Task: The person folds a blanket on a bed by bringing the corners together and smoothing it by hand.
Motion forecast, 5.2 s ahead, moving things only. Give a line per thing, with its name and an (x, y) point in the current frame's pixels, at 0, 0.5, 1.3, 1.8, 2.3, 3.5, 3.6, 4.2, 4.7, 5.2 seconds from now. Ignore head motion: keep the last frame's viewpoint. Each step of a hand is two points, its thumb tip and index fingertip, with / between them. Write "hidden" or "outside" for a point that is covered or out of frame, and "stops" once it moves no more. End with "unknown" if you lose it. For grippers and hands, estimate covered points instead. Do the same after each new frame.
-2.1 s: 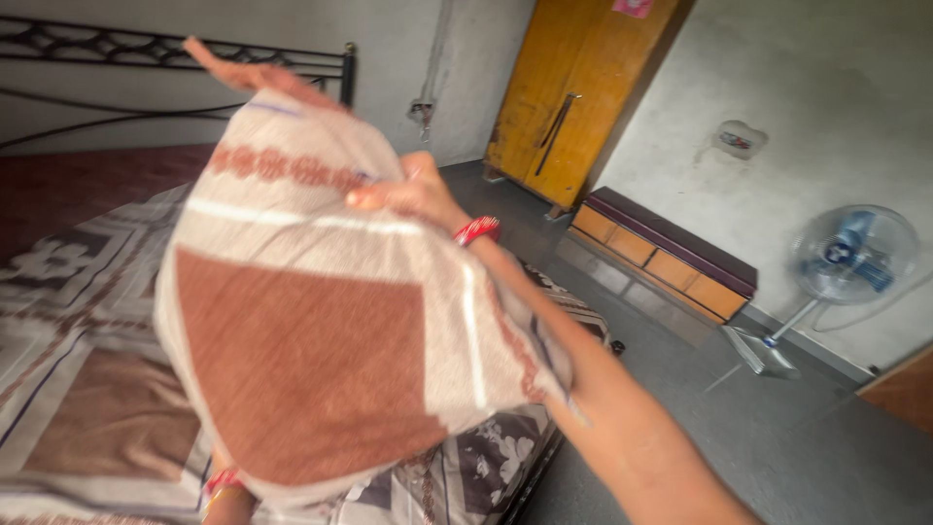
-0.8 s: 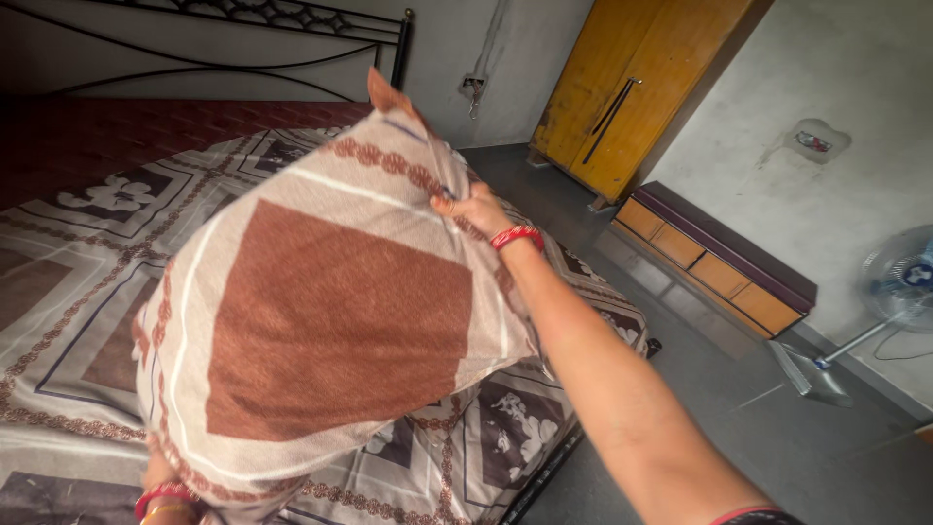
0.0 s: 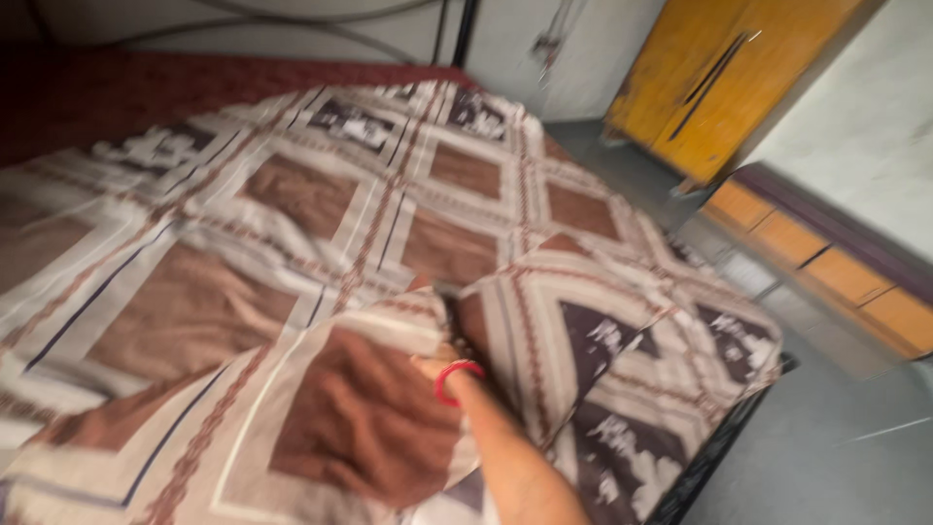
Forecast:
beige pillow with large brown square: (262, 437) (254, 475) (373, 394) stops
left hand: (197, 457)/(163, 433) (199, 479)/(162, 442) (269, 473)/(233, 437) (272, 447)/(255, 416) (318, 471)/(294, 431) (348, 486)/(319, 429) (336, 485)/(308, 430) (406, 457)/(383, 413) (443, 434)/(432, 390) (455, 418)/(442, 380)
right hand: (413, 360)/(443, 335) (385, 388)/(395, 353) (333, 424)/(333, 390) (337, 418)/(332, 383) (311, 458)/(299, 423) (392, 458)/(381, 452) (393, 455)/(382, 448) (413, 453)/(405, 417) (441, 398)/(450, 365) (494, 403)/(471, 369)

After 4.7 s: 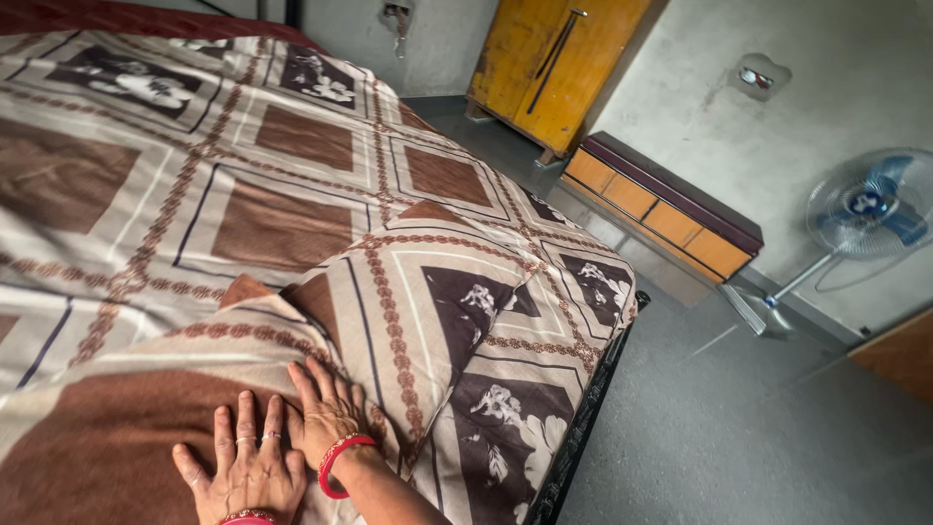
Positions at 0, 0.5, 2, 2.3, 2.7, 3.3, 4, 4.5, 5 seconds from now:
beige pillow with dark floral patch: (408, 314) (408, 314) (415, 292) (412, 286) (402, 299) (391, 311) stops
left hand: (295, 455)/(273, 400) (305, 430)/(282, 385) (358, 414)/(327, 370) (343, 397)/(302, 361) (317, 376)/(281, 359) (293, 388)/(278, 340) (311, 366)/(274, 336) (297, 374)/(269, 339) (301, 364)/(262, 334)
right hand: (284, 409)/(295, 363) (362, 399)/(327, 362) (408, 353)/(413, 297) (429, 329)/(427, 291) (405, 385)/(377, 364) (329, 409)/(326, 350) (329, 334)/(321, 315) (283, 335)/(274, 311) (266, 347)/(255, 315)

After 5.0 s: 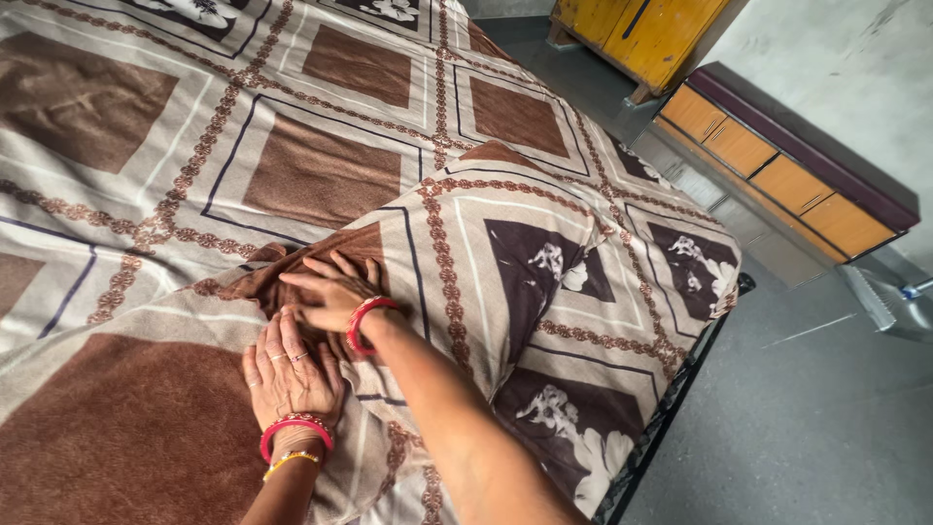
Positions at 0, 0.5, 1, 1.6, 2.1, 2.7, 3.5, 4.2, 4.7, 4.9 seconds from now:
left hand: (326, 348)/(284, 309) (353, 348)/(285, 310) (354, 327)/(288, 290) (348, 310)/(283, 281) (346, 296)/(304, 258) (409, 280)/(384, 248) (414, 271)/(376, 242) (444, 241)/(427, 213) stops
right hand: (294, 318)/(285, 279) (332, 294)/(336, 259) (338, 290)/(337, 259) (338, 291)/(338, 258) (386, 276)/(385, 247) (400, 259)/(390, 236) (419, 242)/(419, 217) (439, 253)/(426, 228) (445, 232)/(434, 217) (447, 226)/(439, 206)

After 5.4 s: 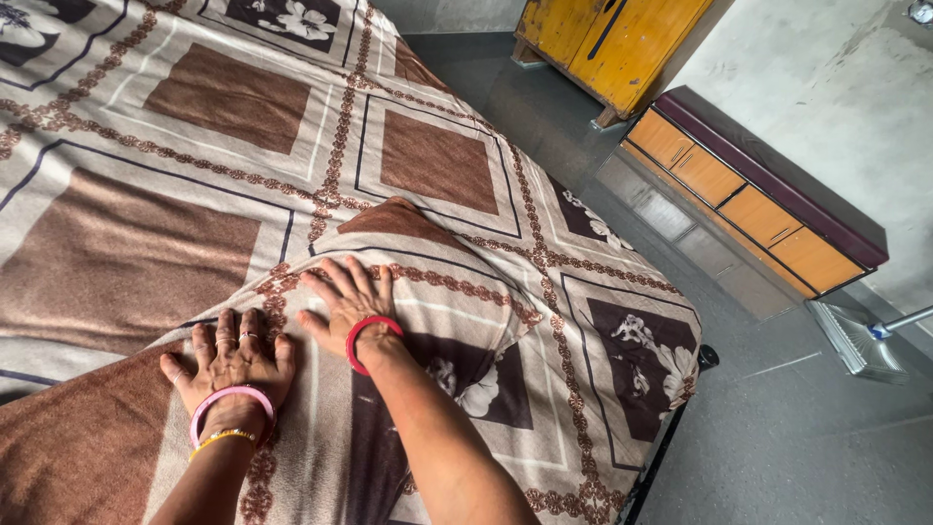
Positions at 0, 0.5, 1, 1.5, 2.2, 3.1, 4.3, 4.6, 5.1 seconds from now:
left hand: (284, 342)/(246, 311) (323, 324)/(299, 280) (366, 298)/(344, 265) (369, 299)/(338, 265) (391, 285)/(378, 252) (416, 299)/(381, 267) (266, 372)/(214, 329) (215, 412)/(163, 371) (184, 482)/(170, 427)
right hand: (299, 314)/(308, 272) (329, 282)/(329, 251) (363, 285)/(360, 254) (378, 262)/(381, 236) (388, 258)/(378, 231) (379, 250)/(376, 225) (405, 287)/(390, 261) (403, 286)/(385, 261) (348, 325)/(332, 292)

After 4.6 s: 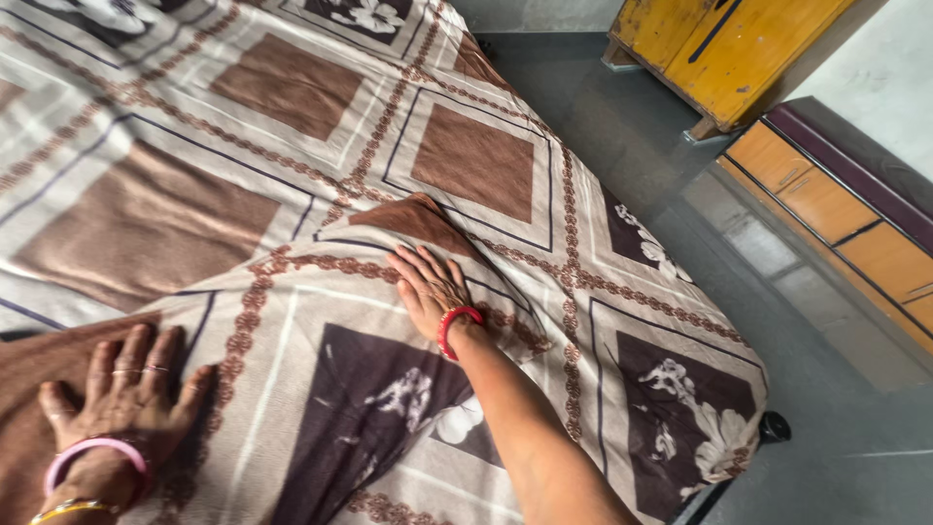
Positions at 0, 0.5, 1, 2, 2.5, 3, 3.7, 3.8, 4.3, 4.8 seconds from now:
left hand: (204, 376)/(168, 330) (174, 434)/(173, 381) (195, 407)/(152, 351) (104, 477)/(46, 406) outside outside outside outside outside outside
right hand: (403, 282)/(391, 255) (336, 313)/(330, 279) (315, 326)/(317, 284) (105, 466)/(102, 393) (97, 430)/(125, 358) (163, 399)/(189, 332) outside/(23, 416) outside/(30, 428) outside/(41, 450) outside

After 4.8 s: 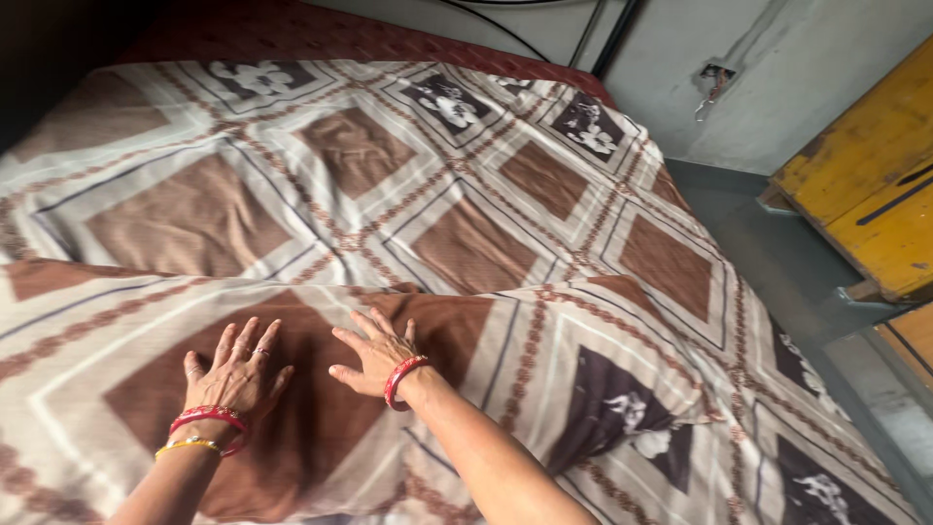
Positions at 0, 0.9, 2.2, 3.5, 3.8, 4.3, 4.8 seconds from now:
left hand: (287, 372)/(273, 322) (155, 358)/(135, 310) (94, 376)/(56, 321) (94, 352)/(63, 308) (102, 349)/(64, 303) (120, 347)/(115, 304) (197, 340)/(188, 300)
right hand: (332, 375)/(338, 333) (155, 353)/(173, 306) (83, 342)/(95, 303) (98, 354)/(93, 315) (112, 353)/(110, 317) (166, 354)/(183, 317) (224, 328)/(244, 297)

